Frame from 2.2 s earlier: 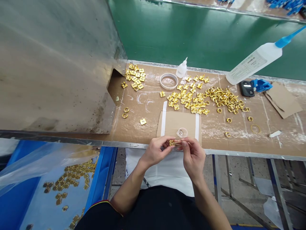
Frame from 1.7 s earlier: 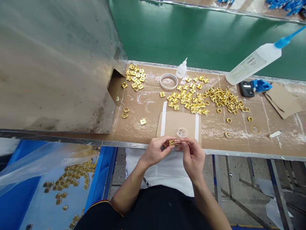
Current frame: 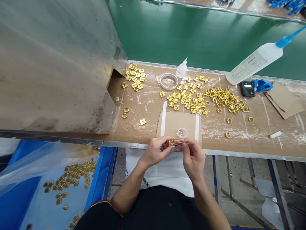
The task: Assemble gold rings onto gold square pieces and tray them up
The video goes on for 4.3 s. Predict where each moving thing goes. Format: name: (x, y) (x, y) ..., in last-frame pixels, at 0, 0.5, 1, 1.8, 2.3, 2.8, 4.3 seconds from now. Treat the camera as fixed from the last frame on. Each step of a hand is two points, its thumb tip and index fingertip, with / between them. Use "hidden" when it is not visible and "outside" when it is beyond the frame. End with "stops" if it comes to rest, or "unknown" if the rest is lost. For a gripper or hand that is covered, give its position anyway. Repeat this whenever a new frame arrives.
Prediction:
gold square piece: (172, 143) (172, 143) (171, 143) (171, 142) (168, 147) (132, 186) (6, 212)
left hand: (173, 146)/(176, 141) (173, 146)/(177, 140) (173, 147)/(177, 141) (173, 146)/(176, 140) (170, 151)/(172, 145) (132, 197)/(139, 174) outside/(19, 191)
right hand: (183, 142)/(178, 142) (182, 142)/(178, 141) (183, 142)/(179, 141) (186, 143)/(182, 142) (193, 139)/(199, 129) (127, 182)/(138, 184) outside

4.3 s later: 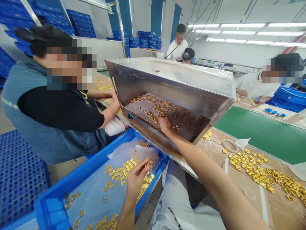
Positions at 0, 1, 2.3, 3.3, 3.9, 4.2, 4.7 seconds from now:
gold square piece: (148, 165) (287, 204) (253, 195) (276, 214) (281, 217) (279, 219) (260, 201)
gold ring: hidden outside (253, 191) (273, 207) (283, 213) (279, 212) (264, 200)
left hand: (150, 165)/(149, 159) (293, 210)/(280, 195) (263, 200)/(253, 188) (275, 205)/(273, 210) (283, 221)/(281, 210) (283, 223)/(283, 216) (266, 201)/(260, 207)
right hand: (154, 122)/(156, 121) outside/(304, 207) (256, 193)/(253, 197) (272, 208)/(266, 208) (275, 213)/(273, 212) (274, 214)/(275, 217) (278, 212)/(271, 205)

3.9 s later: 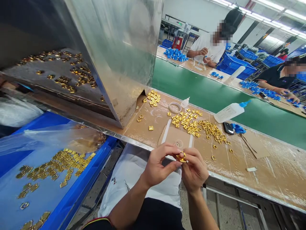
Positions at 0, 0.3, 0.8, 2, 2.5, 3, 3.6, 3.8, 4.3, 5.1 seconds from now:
gold square piece: (181, 160) (180, 160) (169, 150) (159, 145) (160, 148) (167, 150) (171, 154) (194, 144) (199, 138) (199, 137)
gold square piece: (151, 128) (151, 128) (151, 128) (151, 128) (151, 128) (151, 128) (151, 128) (151, 128) (151, 128) (161, 133)
gold ring: (184, 156) (181, 156) (172, 150) (161, 146) (163, 148) (166, 147) (172, 151) hidden hidden hidden
left hand: (181, 163)/(182, 153) (180, 164)/(182, 159) (169, 151)/(170, 156) (163, 147)/(158, 149) (163, 148)/(160, 151) (164, 151)/(165, 150) (159, 149)/(161, 149) (147, 140)/(148, 142) (139, 141)/(140, 144) (161, 136)/(162, 134)
right hand: (180, 157)/(178, 157) (179, 159)/(178, 161) (181, 156)/(177, 152) (167, 147)/(161, 151) (168, 146)/(164, 146) (162, 152)/(165, 138) (173, 159)/(170, 144) (192, 147)/(193, 140) (197, 139)/(199, 137) (198, 150)/(196, 149)

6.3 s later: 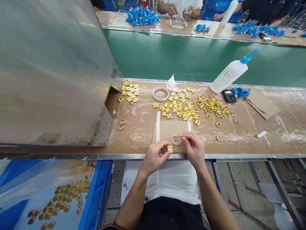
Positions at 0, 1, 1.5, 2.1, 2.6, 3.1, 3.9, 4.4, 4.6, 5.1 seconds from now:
thin glue applicator stick: (179, 137) (176, 148) (175, 149) (174, 149) (173, 149) (174, 149) (172, 148) (172, 148) (172, 148) (178, 139)
right hand: (182, 137)/(179, 139) (181, 147)/(179, 147) (177, 147)/(175, 148) (176, 148)/(174, 148) (176, 148)/(174, 148) (176, 147)/(174, 147) (176, 148)/(174, 148) (175, 149)/(172, 150) (176, 149)/(172, 149) (183, 139)/(180, 140)

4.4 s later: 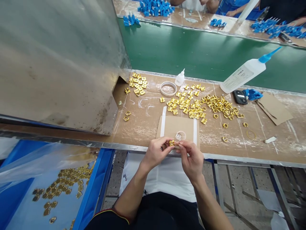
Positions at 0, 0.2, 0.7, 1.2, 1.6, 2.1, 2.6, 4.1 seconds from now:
thin glue applicator stick: (177, 144) (177, 144) (184, 135) (185, 135) (182, 142) (178, 144) stops
right hand: (181, 145)/(177, 146) (181, 145)/(177, 145) (189, 136)/(185, 137) (191, 135)/(188, 136) (190, 141)/(187, 141) (182, 143)/(179, 143) stops

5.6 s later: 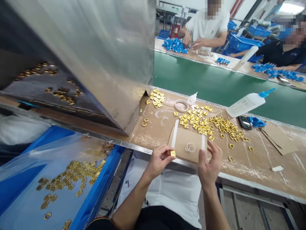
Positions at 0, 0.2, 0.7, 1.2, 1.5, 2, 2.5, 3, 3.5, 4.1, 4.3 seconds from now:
gold square piece: (173, 153) (154, 158) (101, 174) (77, 176) (98, 167) (162, 157) (168, 153) (169, 153) (169, 154) (171, 157) (171, 157)
gold ring: hidden hidden hidden hidden (101, 173) (173, 154) (177, 148) (172, 150) (176, 152) (181, 154) (181, 156)
left hand: (176, 156)/(175, 151) (156, 159)/(158, 153) (97, 179)/(108, 163) (69, 181)/(84, 161) (89, 178)/(101, 154) (164, 161)/(160, 148) (169, 158)/(169, 145) (172, 156)/(170, 146) (172, 158)/(170, 146) (169, 162)/(174, 150) (167, 160)/(175, 149)
right hand: (199, 149)/(203, 140) (181, 153)/(176, 147) (82, 113)/(87, 107) (66, 119)/(74, 118) (90, 182)/(96, 163) (173, 153)/(169, 146) (176, 147)/(175, 141) (173, 149)/(172, 149) (176, 157)/(176, 149) (182, 158)/(179, 149) (183, 159)/(180, 151)

